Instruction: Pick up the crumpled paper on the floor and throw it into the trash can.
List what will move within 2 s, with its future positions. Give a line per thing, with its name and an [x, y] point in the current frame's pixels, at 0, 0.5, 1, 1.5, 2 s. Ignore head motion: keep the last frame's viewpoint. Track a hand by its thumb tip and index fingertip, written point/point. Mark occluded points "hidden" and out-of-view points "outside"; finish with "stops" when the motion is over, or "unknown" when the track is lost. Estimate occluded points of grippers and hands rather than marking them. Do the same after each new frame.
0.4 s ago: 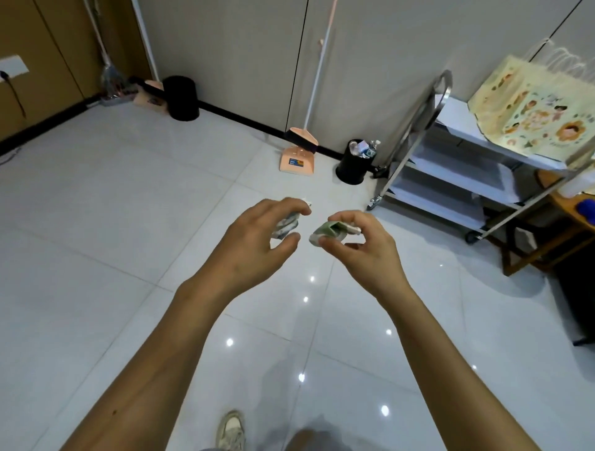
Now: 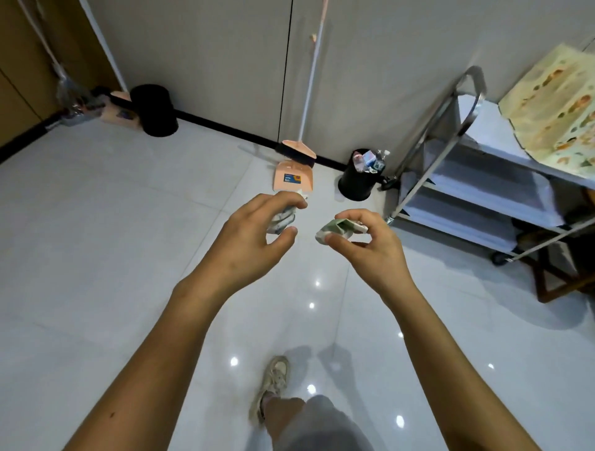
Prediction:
crumpled white and blue paper: [284, 217] [313, 60] [366, 42] [384, 95] [372, 132]
crumpled green and white paper: [340, 229] [339, 79] [385, 55] [395, 105] [381, 136]
left hand: [296, 225]/[308, 202] [318, 65]/[327, 53] [368, 46]/[376, 41] [386, 96]/[392, 96] [372, 132]/[377, 130]
right hand: [323, 232]/[333, 218] [329, 81]/[335, 74] [377, 55]/[381, 52] [389, 103]/[393, 103] [377, 133]/[384, 134]

